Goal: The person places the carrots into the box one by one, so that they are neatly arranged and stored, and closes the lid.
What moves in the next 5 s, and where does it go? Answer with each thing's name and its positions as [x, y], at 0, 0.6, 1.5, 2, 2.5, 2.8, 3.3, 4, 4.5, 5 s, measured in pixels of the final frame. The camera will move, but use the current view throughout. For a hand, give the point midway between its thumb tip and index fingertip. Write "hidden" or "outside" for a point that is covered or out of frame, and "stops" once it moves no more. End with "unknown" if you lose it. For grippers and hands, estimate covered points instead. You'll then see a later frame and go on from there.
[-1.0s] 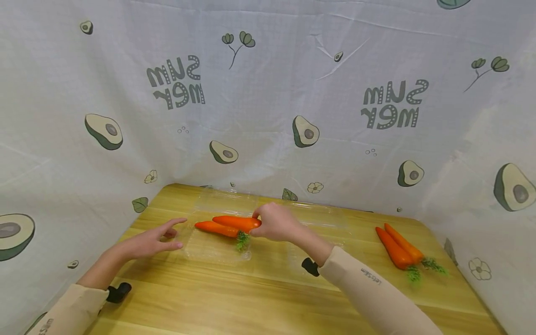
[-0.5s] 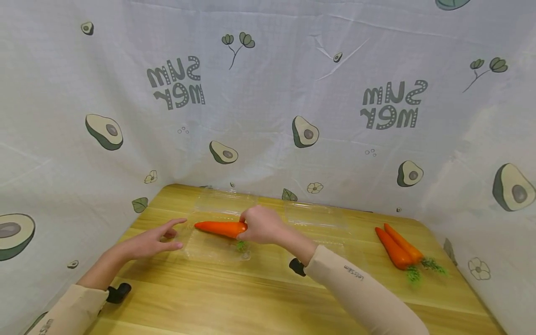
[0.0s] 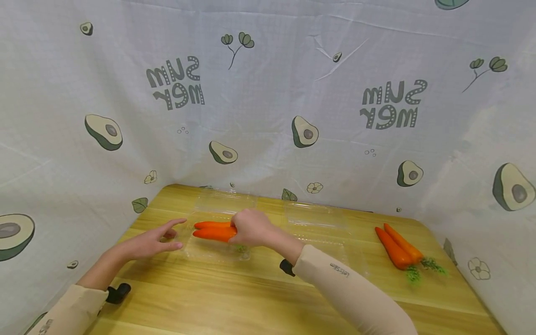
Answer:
orange carrot with green top: [218, 234] [211, 240] [211, 244] stops
right hand: [242, 241] [234, 245] [233, 248] [237, 247] [243, 244] [251, 241] [272, 235] [302, 234] [315, 238] [329, 237]

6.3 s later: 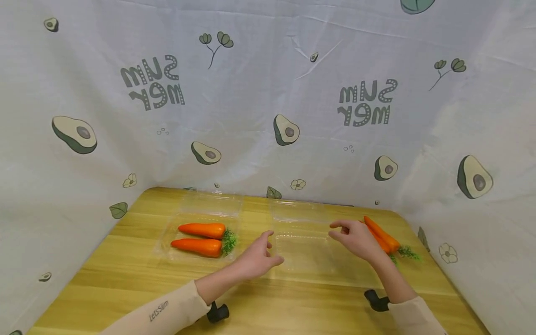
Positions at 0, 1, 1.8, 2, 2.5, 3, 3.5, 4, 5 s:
right hand: [340, 232] [366, 230] [387, 239] [388, 243] [391, 244] [394, 248] [395, 250] [392, 254] [390, 254]

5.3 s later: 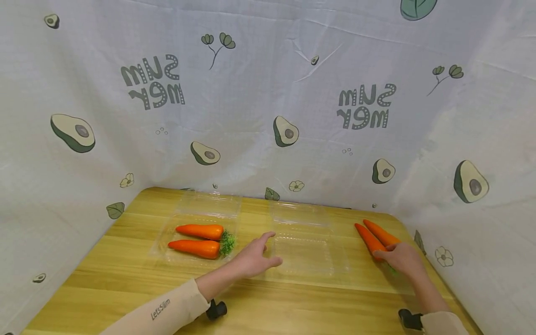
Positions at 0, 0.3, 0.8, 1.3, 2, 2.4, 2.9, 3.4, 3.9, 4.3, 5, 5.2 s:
dark orange carrot with green top: [371, 242] [370, 240] [368, 237] [363, 231] [354, 227] [346, 227] [334, 229] [322, 231] [311, 238] [306, 240] stops
right hand: [389, 258] [389, 254] [388, 250] [387, 242] [376, 239] [368, 238] [356, 240] [345, 239] [335, 242] [332, 245] stops

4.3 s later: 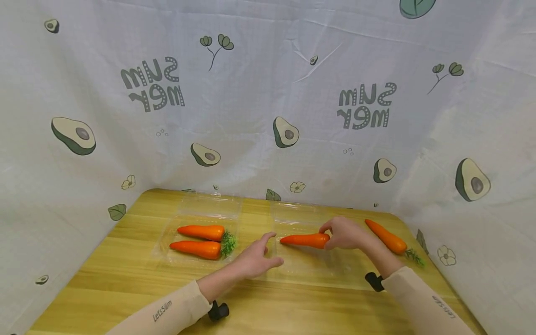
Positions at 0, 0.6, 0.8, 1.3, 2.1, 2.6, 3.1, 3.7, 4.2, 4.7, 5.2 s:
right hand: [333, 245] [331, 245] [330, 245] [329, 243] [328, 241] [334, 236] [344, 231] [359, 226] [373, 225] [385, 227] [393, 228]

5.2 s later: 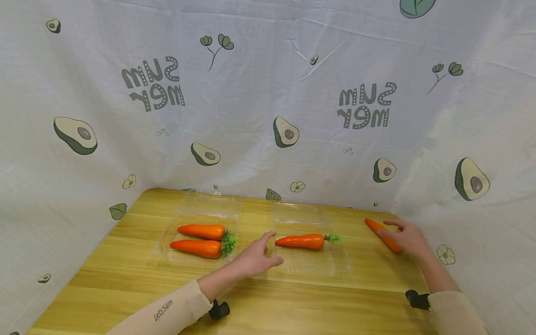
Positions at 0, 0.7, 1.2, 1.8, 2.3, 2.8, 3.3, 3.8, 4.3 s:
light orange carrot with green top: [386, 236] [386, 236] [386, 236] [386, 236] [389, 238] [389, 237] [386, 236] [382, 232] [375, 223]
right hand: [393, 228] [404, 232] [408, 236] [411, 243] [413, 248] [413, 250] [413, 248] [410, 244] [404, 237]

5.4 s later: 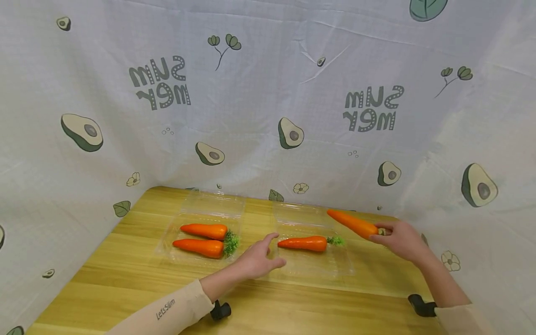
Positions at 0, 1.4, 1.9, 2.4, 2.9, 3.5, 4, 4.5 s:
light orange carrot with green top: [356, 224] [324, 242] [313, 246] [308, 253] [307, 254] [308, 257] stops
right hand: [382, 234] [351, 246] [341, 250] [335, 255] [334, 256] [336, 259] [339, 266] [334, 265]

